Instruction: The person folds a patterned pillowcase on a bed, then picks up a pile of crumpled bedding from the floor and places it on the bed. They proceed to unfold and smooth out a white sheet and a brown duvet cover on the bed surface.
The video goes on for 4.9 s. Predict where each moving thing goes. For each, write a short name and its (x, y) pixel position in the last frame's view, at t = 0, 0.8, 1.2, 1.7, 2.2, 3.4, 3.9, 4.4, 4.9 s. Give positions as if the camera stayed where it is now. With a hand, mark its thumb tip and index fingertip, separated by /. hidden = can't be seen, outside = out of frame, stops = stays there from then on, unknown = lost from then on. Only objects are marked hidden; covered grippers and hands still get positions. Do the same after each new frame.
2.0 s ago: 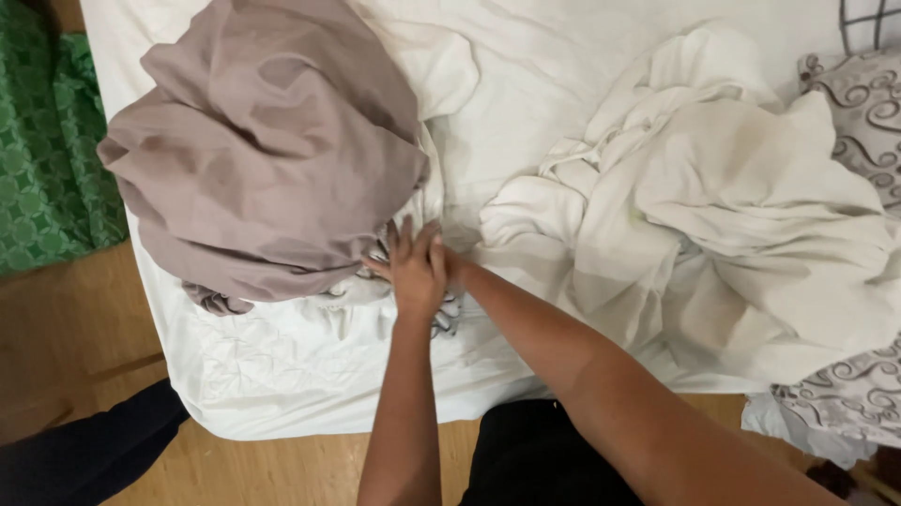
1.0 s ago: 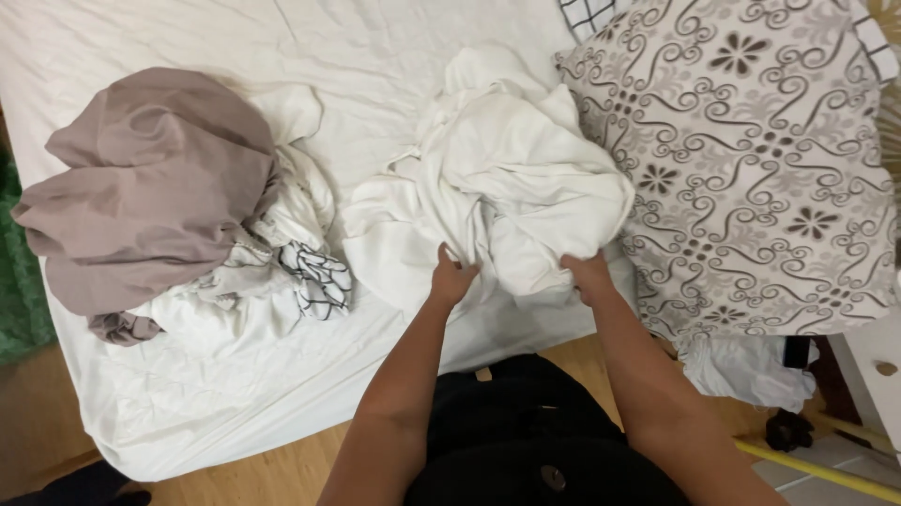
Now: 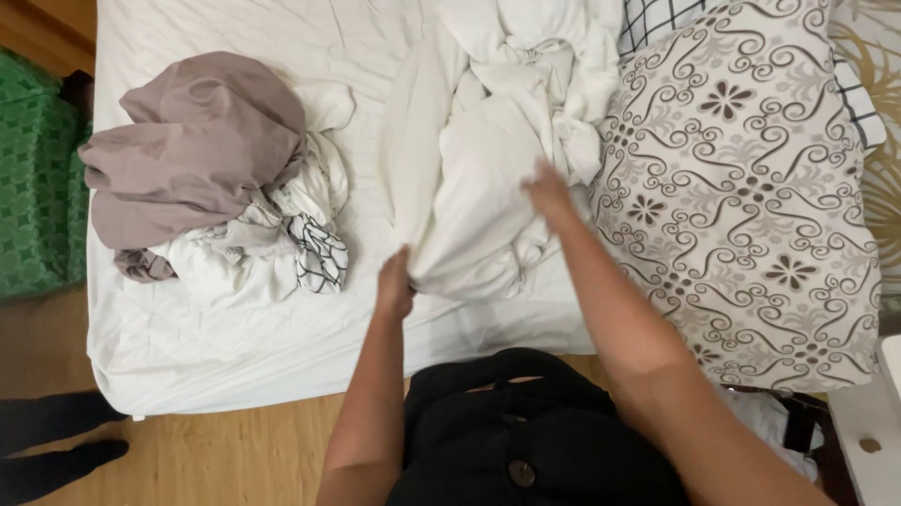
large white sheet: (486, 162) (428, 187) (420, 201) (461, 174) (483, 189) (454, 215) (387, 144) (414, 151) (415, 170)
left hand: (403, 248)/(411, 249) (361, 211)/(397, 222) (384, 258)/(401, 246) (407, 218)/(410, 210) (463, 278)/(479, 278) (443, 295)/(450, 296) (341, 182)/(310, 159) (424, 259)/(384, 248) (399, 260)/(407, 253)
right hand: (520, 183)/(541, 157) (380, 328)/(383, 324) (453, 269)/(449, 262) (452, 254)/(446, 228) (537, 176)/(521, 179) (492, 202)/(503, 198) (467, 83)/(495, 48) (475, 276)/(496, 248) (449, 193)/(465, 187)

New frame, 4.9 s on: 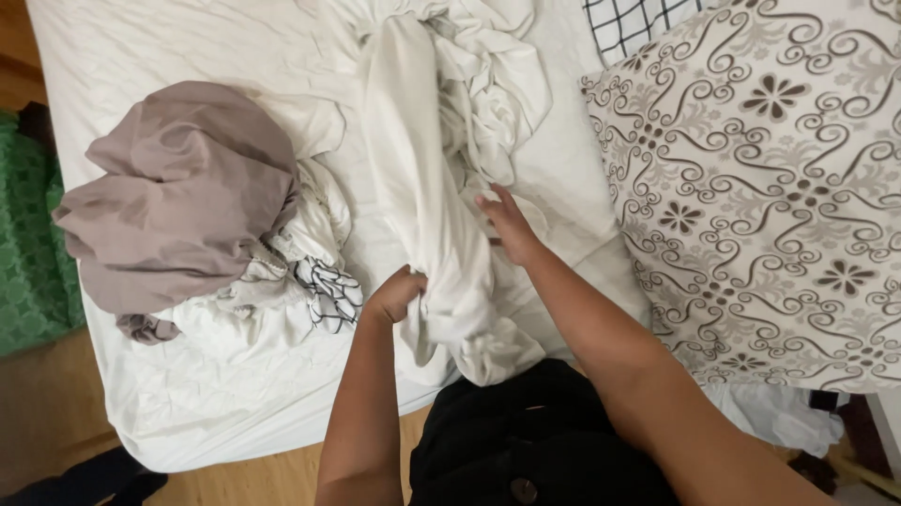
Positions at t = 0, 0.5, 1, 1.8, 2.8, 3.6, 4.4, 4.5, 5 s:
large white sheet: (436, 183) (425, 168) (435, 202) (456, 206) (456, 235) (482, 278) (551, 209) (556, 209) (469, 234)
white pillowcase: hidden hidden hidden hidden (581, 103) (484, 134) (465, 245) (468, 246) (601, 193)
left hand: (428, 279)/(432, 266) (416, 248)/(379, 214) (458, 322)/(455, 322) (424, 126)/(432, 142) (376, 159)/(325, 125) (466, 226)/(390, 163) (432, 195)/(457, 198) (429, 183)/(473, 190) (375, 202)/(374, 201)
right hand: (476, 201)/(489, 189) (442, 329)/(420, 325) (462, 225)/(469, 205) (475, 210)/(508, 163) (678, 56)/(697, 37) (523, 101)/(501, 96) (482, 278)/(498, 231) (485, 260)/(504, 221) (646, 174)/(628, 166)

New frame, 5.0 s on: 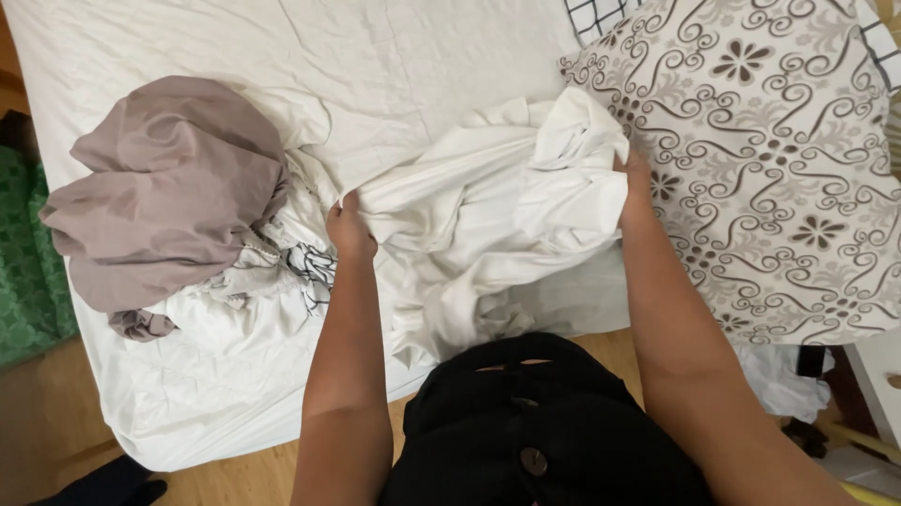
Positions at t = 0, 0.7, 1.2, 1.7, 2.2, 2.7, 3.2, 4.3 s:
large white sheet: (450, 225) (516, 172) (516, 172) (516, 172) (488, 204) (485, 212) (481, 244) (448, 181)
white pillowcase: (574, 176) (462, 198) (442, 259) (185, 176) stops
left hand: (353, 192)/(353, 192) (443, 198)/(455, 198) (327, 269)/(325, 271) (148, 297)/(93, 279) (420, 279)/(407, 275) (442, 278)/(442, 262) (463, 282)/(460, 278) (476, 262)/(470, 270)
right hand: (611, 151)/(595, 145) (479, 233)/(480, 160) (400, 247)/(390, 241) (206, 213)/(214, 160) (523, 245)/(533, 216) (547, 242)/(592, 180) (541, 246)/(535, 241) (509, 258)/(509, 249)

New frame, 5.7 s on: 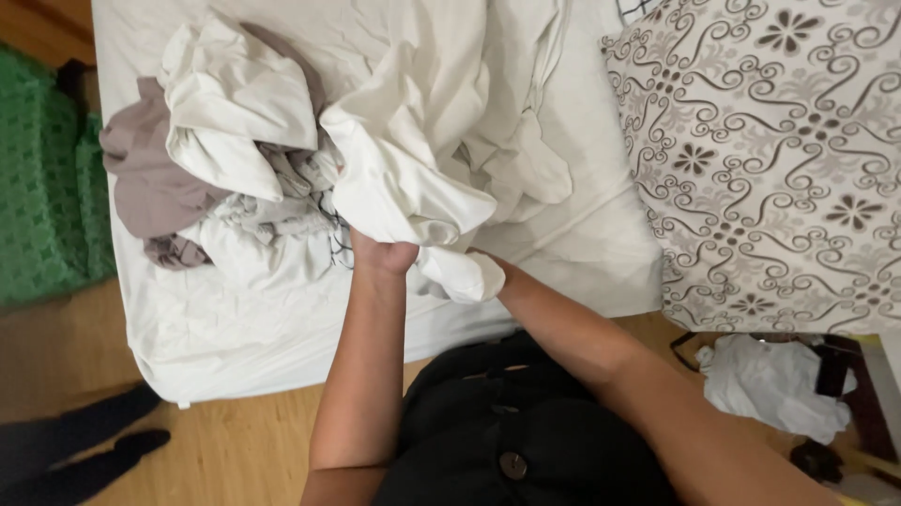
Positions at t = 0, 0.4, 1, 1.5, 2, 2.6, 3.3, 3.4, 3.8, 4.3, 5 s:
large white sheet: (429, 155) (406, 170) (454, 202) (528, 159) (597, 151) (576, 167) (632, 197) (610, 194) (560, 184) (558, 153) (552, 132)
left hand: (350, 161)/(379, 136) (298, 177)/(326, 145) (448, 235)/(460, 229) (440, 211)/(423, 175) (459, 143)/(469, 133) (514, 227)/(508, 209) (415, 161)/(397, 160) (408, 142)/(399, 131) (482, 259)/(449, 246) (520, 273)/(531, 266) (475, 191)/(498, 192)
right hand: (487, 196)/(464, 190) (553, 197)/(553, 167) (470, 234)/(472, 215) (610, 154)/(576, 111) (731, 193)/(742, 176) (553, 253)/(541, 230) (830, 237)/(845, 224) (753, 223)/(756, 206) (658, 215)/(666, 204) (501, 224)/(499, 190) (561, 177)/(545, 174)

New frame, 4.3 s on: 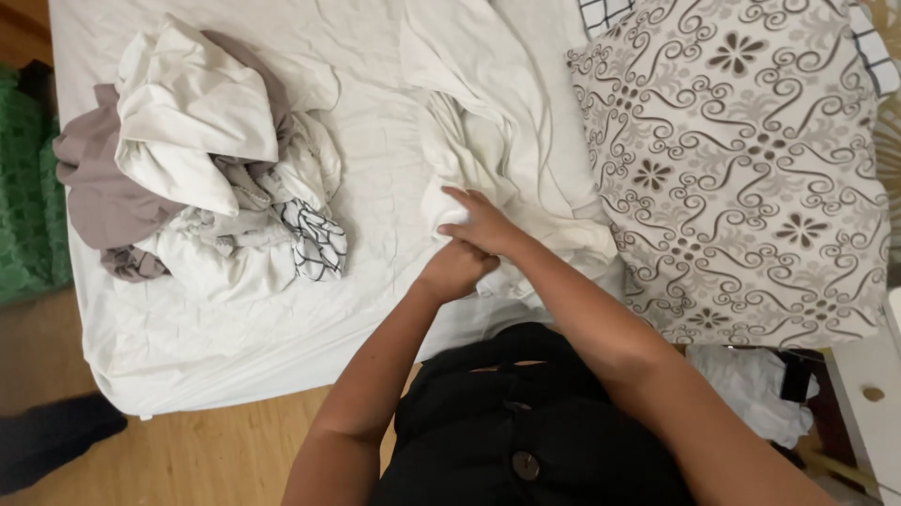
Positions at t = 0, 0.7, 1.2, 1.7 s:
large white sheet: (493, 155) (490, 143) (487, 149) (448, 149)
left hand: (469, 274)/(480, 267) (421, 192)/(447, 193) (429, 204)/(451, 211) (381, 235)/(391, 244)
right hand: (449, 225)/(449, 191) (512, 179)/(498, 175) (463, 219)/(452, 221) (491, 150)/(485, 138)

